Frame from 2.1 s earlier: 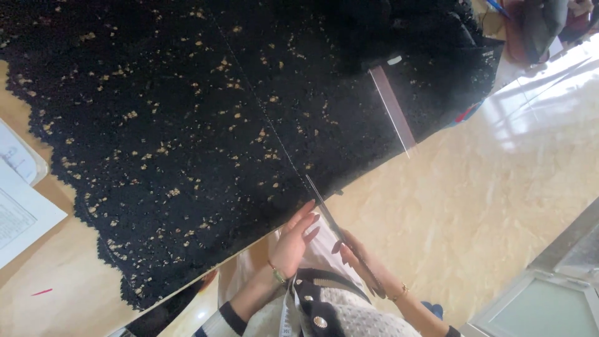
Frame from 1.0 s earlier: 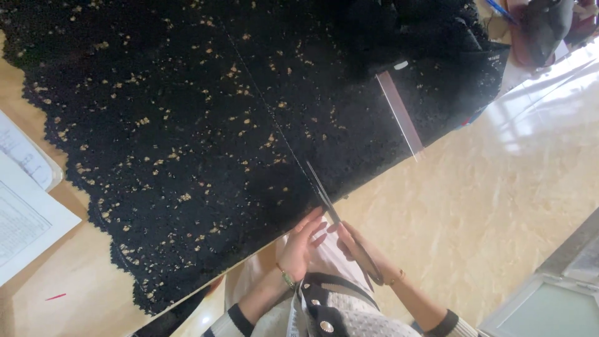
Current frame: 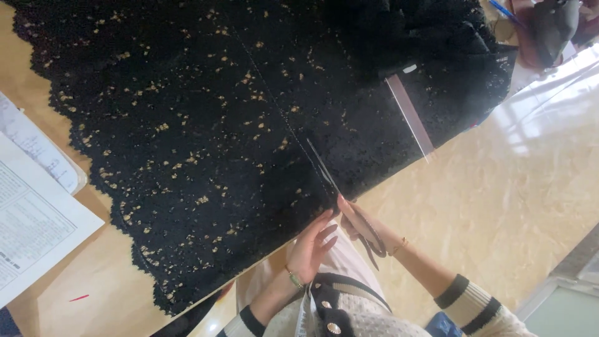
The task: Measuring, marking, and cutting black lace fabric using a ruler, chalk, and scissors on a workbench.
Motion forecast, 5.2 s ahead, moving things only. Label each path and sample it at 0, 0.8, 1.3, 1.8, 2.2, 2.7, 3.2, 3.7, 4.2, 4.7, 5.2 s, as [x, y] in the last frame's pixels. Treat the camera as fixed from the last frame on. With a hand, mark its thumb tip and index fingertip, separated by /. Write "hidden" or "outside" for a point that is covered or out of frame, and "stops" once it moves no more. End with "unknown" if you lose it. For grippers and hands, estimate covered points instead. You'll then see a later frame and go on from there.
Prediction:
large tailor's scissors: [343, 199] [338, 190] [333, 175] [330, 171] [329, 169] [329, 170] [330, 175] [326, 172] [314, 154] [305, 135] [299, 133]
smaller scalloped black lace piece: [178, 140] [170, 139] [175, 139] [174, 137] [174, 136] [164, 130] [218, 81] [155, 96] [146, 109] [149, 106] [150, 107]
left hand: [324, 218]/[330, 210] [300, 221]/[310, 212] [287, 223]/[300, 217] [286, 225]/[298, 218] [284, 225]/[296, 219] [246, 229]/[247, 218] [310, 165]/[288, 141] [284, 164]/[278, 150] [283, 164]/[278, 154] [280, 160]/[278, 153] [276, 164]/[276, 157]
right hand: [342, 200]/[343, 224] [338, 198]/[327, 188] [335, 178]/[314, 185] [330, 171]/[324, 171] [329, 169]/[321, 175] [330, 168]/[326, 176] [326, 173]/[320, 182] [321, 170]/[321, 170] [311, 152]/[314, 164] [297, 134]/[295, 153] [293, 128]/[299, 148]

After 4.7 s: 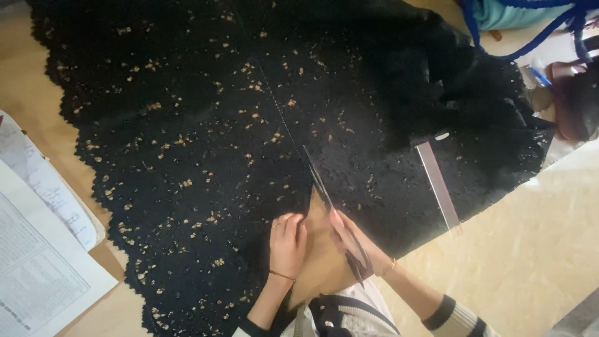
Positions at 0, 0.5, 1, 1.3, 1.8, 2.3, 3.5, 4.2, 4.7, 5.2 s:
large tailor's scissors: [335, 213] [328, 207] [318, 183] [314, 175] [307, 160] [299, 146] [272, 90] [261, 66] [255, 52] [250, 41]
smaller scalloped black lace piece: [178, 164] [179, 164] [180, 159] [179, 161] [183, 161] [183, 160] [182, 150] stops
right hand: [328, 214]/[323, 229] [323, 203]/[326, 221] [311, 184]/[312, 203] [307, 177]/[315, 198] [300, 157]/[308, 180] [291, 141]/[301, 166] [264, 82]/[263, 113] [251, 59]/[254, 92] [245, 44]/[251, 78] [239, 33]/[252, 64]

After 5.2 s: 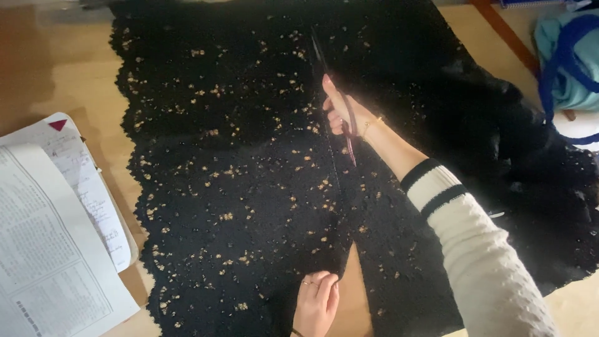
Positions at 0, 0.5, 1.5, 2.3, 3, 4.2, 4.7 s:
large tailor's scissors: [330, 86] [324, 63] [321, 49] [320, 48] [323, 46] [323, 36] [326, 31]
right hand: [323, 78]/[324, 107] [318, 51]/[311, 85] [310, 39]/[306, 74] [311, 38]/[307, 73] [317, 35]/[312, 68] [319, 23]/[310, 54] [316, 18]/[309, 45]

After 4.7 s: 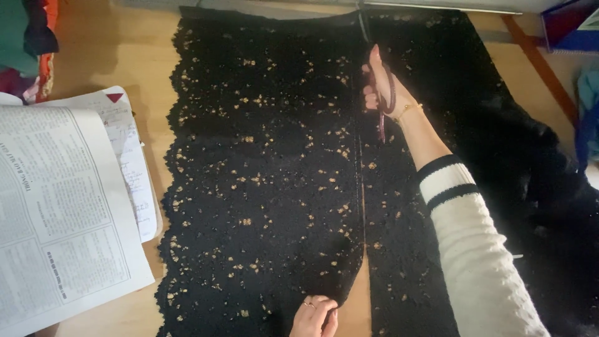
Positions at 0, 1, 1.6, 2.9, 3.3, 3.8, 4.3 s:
large tailor's scissors: [376, 62] [451, 305] outside outside stops
smaller scalloped black lace piece: [266, 180] [223, 200] [226, 178] [223, 170] [411, 238] outside outside
large black lace fabric: [485, 178] [485, 178] [485, 178] [485, 178] [485, 178] [485, 178] [444, 205]
left hand: [335, 311]/[335, 306] [186, 296]/[161, 288] [224, 301]/[203, 286] [209, 283]/[199, 264] outside [406, 272]/[391, 250] [381, 247]/[355, 231]
right hand: [371, 49]/[355, 70] outside/[440, 315] outside outside [482, 319]/[541, 260] outside [598, 249]/[598, 253]

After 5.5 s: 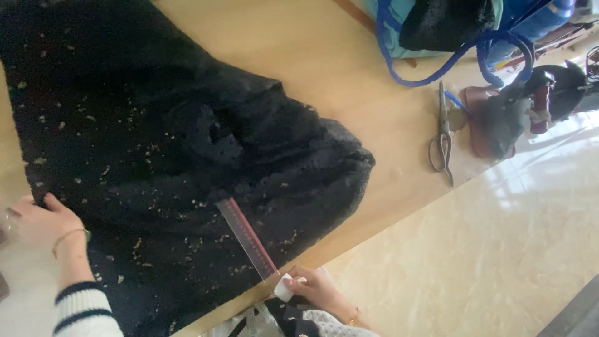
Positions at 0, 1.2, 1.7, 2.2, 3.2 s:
clear plastic ruler with red stripe: [250, 240] [347, 214] [429, 123] [400, 98] [380, 82]
white tailor's chalk: [284, 287] [424, 253] [467, 174] [433, 128] [420, 108]
large black lace fabric: [168, 159] [186, 146] [197, 130] [199, 127] [202, 178]
left hand: [50, 194]/[29, 199] [232, 202]/[225, 195] [248, 195]/[240, 191] [250, 195]/[241, 191] [126, 317]/[116, 324]
right hand: [286, 278]/[286, 283] [432, 257]/[431, 242] [469, 172]/[466, 180] [437, 132]/[436, 124] [328, 136]/[323, 117]

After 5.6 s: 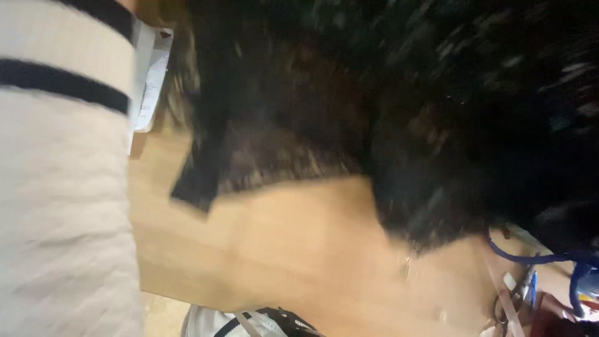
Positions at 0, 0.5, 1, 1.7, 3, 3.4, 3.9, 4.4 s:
large black lace fabric: hidden [343, 160] [338, 188] [326, 198] [328, 204] [323, 201] [328, 199] hidden

